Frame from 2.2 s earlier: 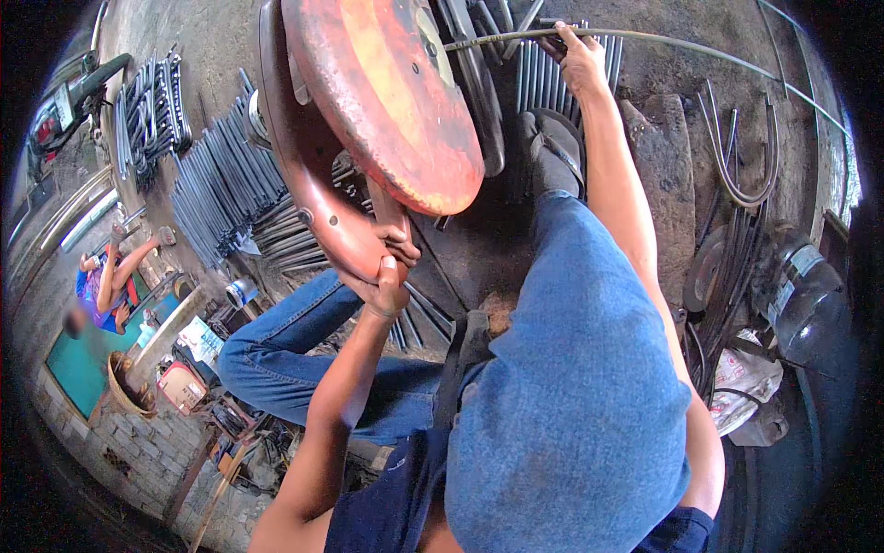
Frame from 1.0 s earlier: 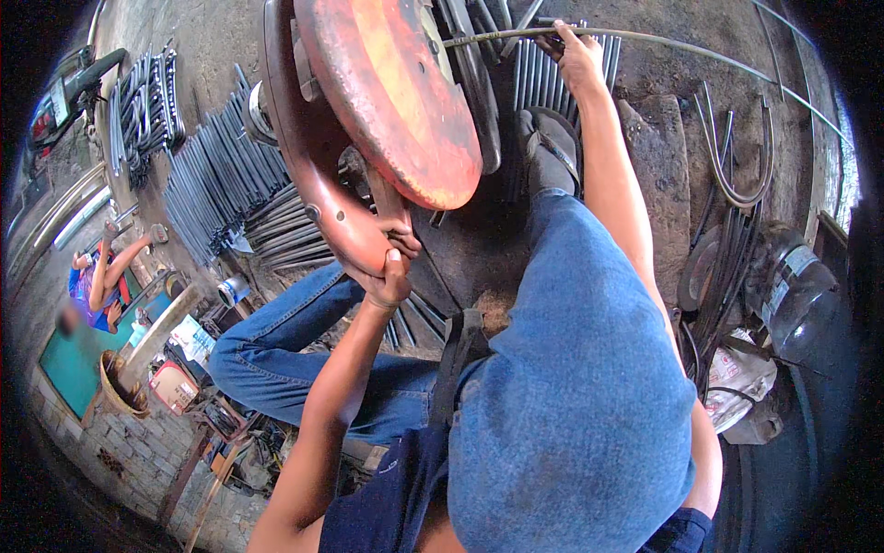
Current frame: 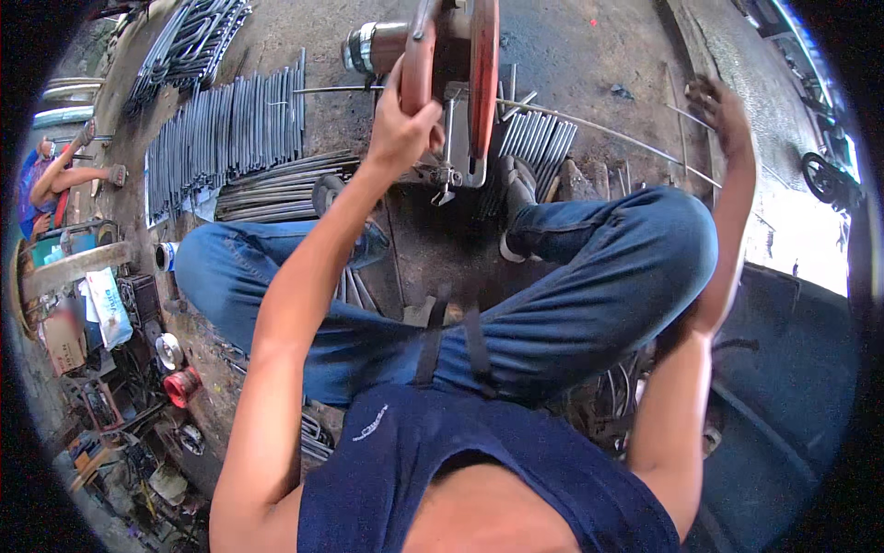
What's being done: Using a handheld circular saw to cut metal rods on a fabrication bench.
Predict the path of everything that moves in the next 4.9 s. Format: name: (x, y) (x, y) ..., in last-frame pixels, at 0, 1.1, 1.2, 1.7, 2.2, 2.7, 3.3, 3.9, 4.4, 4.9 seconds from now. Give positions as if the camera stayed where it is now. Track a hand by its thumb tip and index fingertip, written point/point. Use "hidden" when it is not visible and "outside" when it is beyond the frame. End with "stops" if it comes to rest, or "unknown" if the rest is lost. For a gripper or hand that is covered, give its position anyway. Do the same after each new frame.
red chop saw head with blade guard: (453, 62) (474, 62) (474, 63) (473, 65) (474, 68) (475, 64) (477, 71) (475, 65) (455, 81) (446, 81)
metal vise screw handle: (443, 196) (447, 197) (446, 195) (450, 194) (446, 194) (447, 196) (448, 195) (446, 197) (429, 194) (419, 196)
left hand: (435, 104)/(418, 59) outside outside outside outside outside outside outside (423, 140)/(394, 93) (412, 160)/(384, 124)
right hand: (701, 76)/(686, 76) (451, 197)/(453, 199) (443, 194)/(447, 194) (457, 195)/(449, 194) (463, 190)/(444, 195) (452, 192)/(450, 196) (443, 187)/(438, 195) (461, 189)/(441, 196) (466, 201)/(439, 197) (461, 203)/(422, 193)

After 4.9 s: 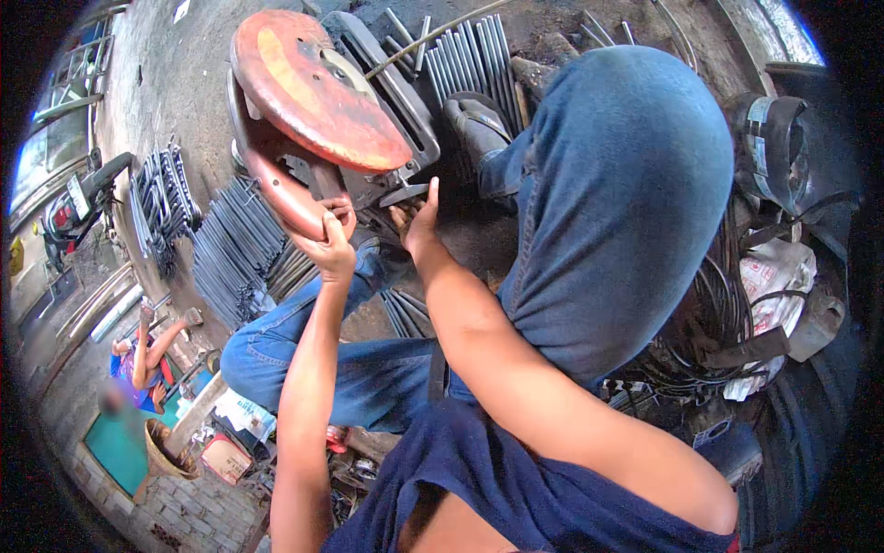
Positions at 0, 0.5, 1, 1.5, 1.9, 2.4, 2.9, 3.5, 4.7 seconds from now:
red chop saw head with blade guard: (307, 111) (315, 111) (319, 110) (273, 139) (259, 149) (249, 158) (252, 142) stops
metal vise screw handle: (405, 194) (405, 194) (408, 193) (419, 181) (410, 183) (416, 183) (419, 180) (426, 184) (397, 204)
left hand: (330, 211)/(288, 200) (352, 214)/(297, 205) (353, 212)/(331, 198) (249, 175)/(238, 165) (161, 148)/(184, 145) (159, 159)/(181, 155) (205, 196)/(224, 185) (416, 191)/(409, 190) (182, 176)/(209, 173)
right hand: (439, 179)/(403, 190) (439, 180)/(405, 191) (437, 180)/(410, 186) (434, 170)/(434, 167) (410, 183)/(429, 178) (434, 165)/(425, 168) (450, 141)/(438, 152) (454, 188)/(463, 181) (388, 4)/outside

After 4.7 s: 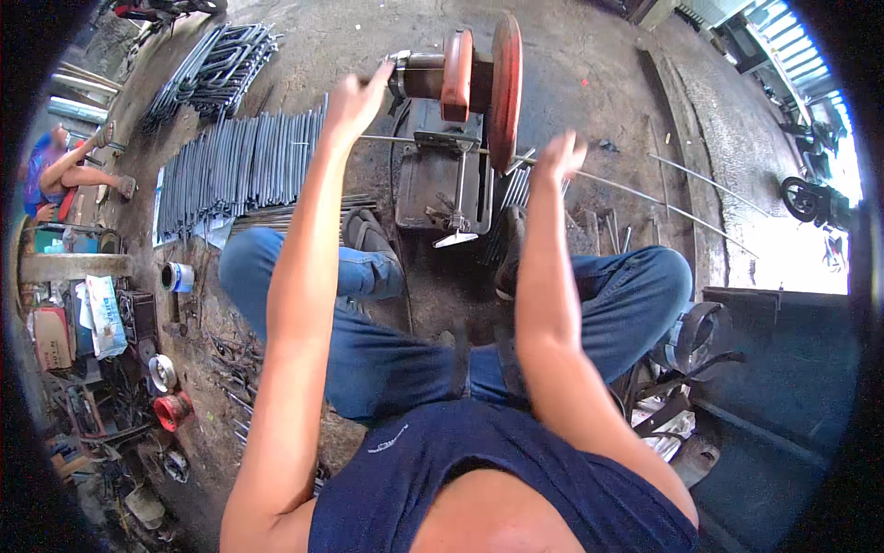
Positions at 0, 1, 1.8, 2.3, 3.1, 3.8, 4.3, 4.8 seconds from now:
red chop saw head with blade guard: (477, 86) (478, 93) (481, 101) (477, 112) (473, 123) (471, 126) (468, 129) (466, 144)
left hand: (393, 76)/(383, 95) (476, 65)/(457, 61) (473, 80)/(457, 83) (472, 108)/(455, 112) (466, 152)/(431, 127) (461, 174)/(434, 147) (461, 179)/(442, 155) (456, 190)/(440, 164)
right hand: (558, 135)/(558, 134) (493, 41)/(522, 26) (501, 41)/(515, 30) (492, 52)/(511, 31) (494, 96)/(518, 62) (495, 118)/(518, 80) (486, 101)/(512, 77) (495, 116)/(511, 76)

